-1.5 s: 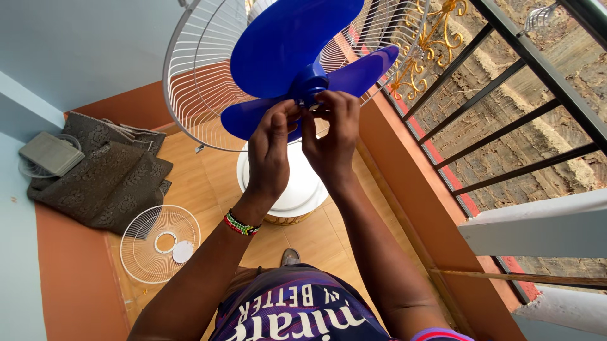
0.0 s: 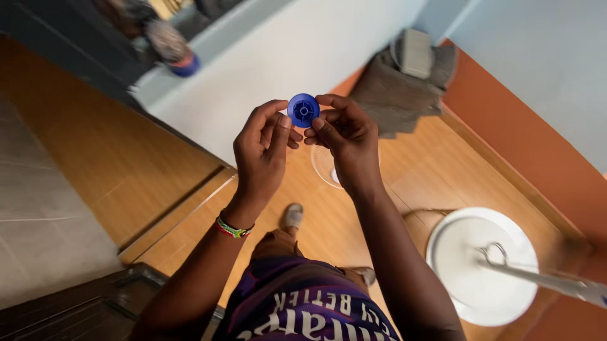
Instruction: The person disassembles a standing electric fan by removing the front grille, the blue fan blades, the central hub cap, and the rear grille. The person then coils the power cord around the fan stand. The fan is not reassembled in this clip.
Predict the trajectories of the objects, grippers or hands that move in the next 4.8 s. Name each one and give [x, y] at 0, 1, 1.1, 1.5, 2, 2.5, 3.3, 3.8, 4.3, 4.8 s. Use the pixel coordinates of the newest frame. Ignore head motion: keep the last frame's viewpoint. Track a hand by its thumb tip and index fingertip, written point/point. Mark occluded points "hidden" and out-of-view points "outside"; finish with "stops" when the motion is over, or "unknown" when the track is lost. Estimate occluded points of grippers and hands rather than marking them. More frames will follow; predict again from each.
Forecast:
blue round hub cap: [303, 110] [205, 18] stops
blue three-blade fan propeller: outside outside outside outside outside outside [600, 277] [485, 244] [464, 175] [439, 162]
left hand: [289, 115]/[288, 100] [341, 82]/[343, 72] [391, 95]/[396, 88] [574, 214]/[593, 207] outside outside outside outside [458, 167]/[473, 171] [424, 163]/[428, 170]
right hand: [316, 119]/[317, 98] [364, 102]/[367, 96] [413, 126]/[419, 119] [569, 246]/[600, 250] outside outside outside outside [423, 216]/[443, 210] [441, 179]/[459, 185]

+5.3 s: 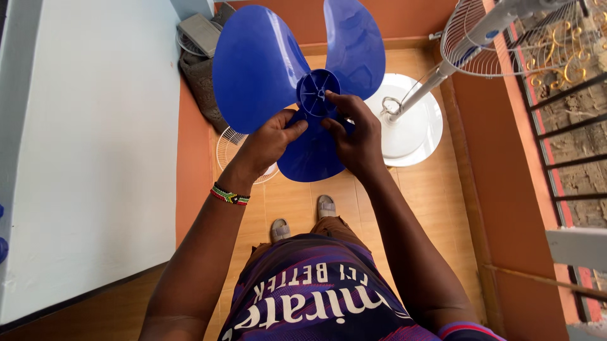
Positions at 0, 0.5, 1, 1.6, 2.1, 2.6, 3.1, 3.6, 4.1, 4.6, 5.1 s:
blue three-blade fan propeller: [320, 94] [315, 90] [257, 111] [222, 153] [225, 166] [253, 180] stops
white wire rear grille with open center ring: [512, 33] [512, 33] [512, 33] [512, 33] [512, 33] [512, 33] [512, 33] [512, 33] [567, 134] [553, 122] [558, 115]
left hand: [306, 125]/[312, 127] [237, 89]/[245, 66] [223, 159]/[213, 142] [209, 190]/[200, 172] [216, 192]/[210, 179] [238, 171]/[234, 158] [358, 191]/[359, 176] [424, 169]/[410, 146] [429, 153]/[434, 137] [424, 139]/[425, 133] [423, 126]/[431, 125]
right hand: [323, 124]/[327, 95] [331, 109]/[328, 80] [249, 133]/[253, 135] [217, 163]/[213, 160] [225, 173]/[223, 170] [241, 156]/[236, 154] [397, 198]/[394, 190] [494, 167]/[497, 165] [490, 165]/[485, 160] [461, 175]/[451, 174] [505, 105]/[552, 99]

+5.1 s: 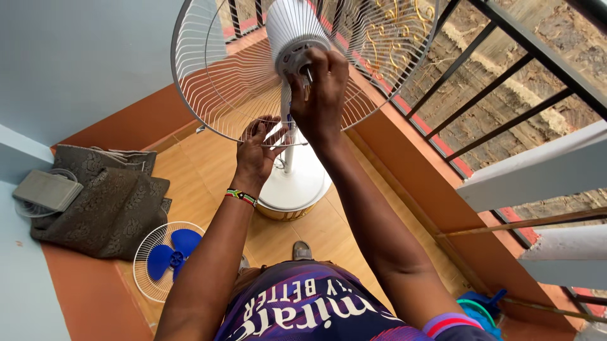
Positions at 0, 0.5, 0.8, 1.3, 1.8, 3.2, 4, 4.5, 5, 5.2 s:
white wire rear grille with open center ring: [305, 59] [307, 64] [307, 62] [315, 90] stops
white plastic ring nut: [305, 66] [302, 63] [297, 62] [294, 72] [301, 76] [298, 79] [295, 82] [292, 81] [306, 101] [310, 111]
left hand: [261, 122]/[269, 118] [258, 122]/[268, 120] [256, 123]/[266, 121] [282, 149]/[287, 161] [277, 89]/[295, 63] [289, 89]/[289, 70] [285, 88]/[283, 76] [284, 91]/[281, 77] [293, 101]/[287, 86] [291, 103]/[287, 86]
right hand: [289, 72]/[307, 51] [301, 72]/[296, 56] [290, 78]/[282, 73] [305, 108]/[299, 108] [312, 100]/[317, 72] [317, 91]/[313, 90] [298, 93]/[307, 78] [306, 88]/[308, 80] [308, 114]/[316, 99] [313, 122]/[322, 110]

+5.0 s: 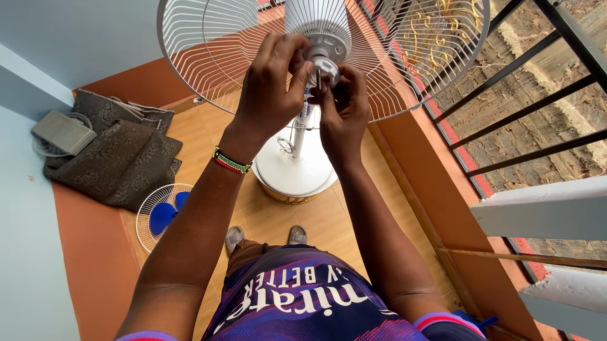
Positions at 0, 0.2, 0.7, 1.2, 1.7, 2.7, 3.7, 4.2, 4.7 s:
white wire rear grille with open center ring: [322, 49] [322, 49] [322, 49] [322, 49] [322, 49] [322, 49] [322, 49] [416, 73] [382, 110]
white plastic ring nut: [322, 71] [325, 83] [292, 119] [267, 139] [129, 218] outside hidden hidden hidden
left hand: [307, 65]/[303, 46] [304, 66]/[302, 47] [272, 113]/[284, 107] [248, 141]/[259, 123] [101, 232]/[108, 231] outside [286, 85]/[258, 34] [299, 46]/[322, 24] [290, 53]/[304, 38]
right hand: [321, 82]/[332, 68] [323, 92]/[335, 80] [301, 136]/[293, 123] [279, 155]/[288, 126] [142, 238]/[136, 192] outside [303, 106]/[330, 74] [324, 80]/[375, 41] [308, 109]/[361, 79]

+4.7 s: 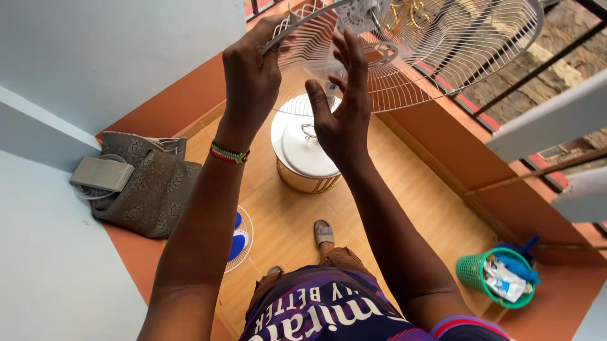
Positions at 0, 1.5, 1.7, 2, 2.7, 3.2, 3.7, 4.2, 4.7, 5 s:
white wire rear grille with open center ring: [381, 54] [366, 202] [368, 202] [362, 201] [357, 173] [374, 175] [373, 183] [379, 166] [369, 181] [385, 185]
left hand: [279, 35]/[288, 17] [335, 183]/[363, 147] [333, 184]/[359, 149] [327, 184]/[348, 152] [358, 152]/[346, 131] [348, 176]/[363, 141] [348, 179]/[370, 147] [355, 179]/[370, 152] [348, 179]/[364, 153] [376, 208]/[378, 175]
right hand: [309, 83]/[351, 39] [380, 162]/[380, 142] [369, 165]/[364, 148] [362, 170]/[355, 151] [323, 204]/[329, 202] [401, 140]/[393, 137] [384, 155]/[382, 154] [375, 162]/[387, 163] [382, 157]/[386, 156] [399, 146]/[398, 152]

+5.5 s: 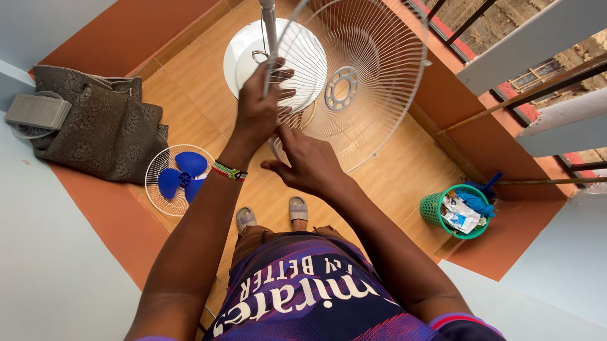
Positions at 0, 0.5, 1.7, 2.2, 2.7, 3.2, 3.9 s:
white wire rear grille with open center ring: [341, 88] outside [95, 164] [128, 213] [181, 241] stops
left hand: [280, 76]/[285, 54] [258, 79]/[247, 54] [141, 218]/[130, 214] [160, 246]/[154, 245] [162, 248]/[167, 254] [161, 242]/[167, 238] [194, 64]/[185, 58]
right hand: [270, 160]/[278, 132] [306, 110]/[302, 87] [170, 192]/[170, 177] [175, 227]/[175, 215] [180, 218]/[183, 218] [141, 188]/[134, 186] [265, 7]/outside

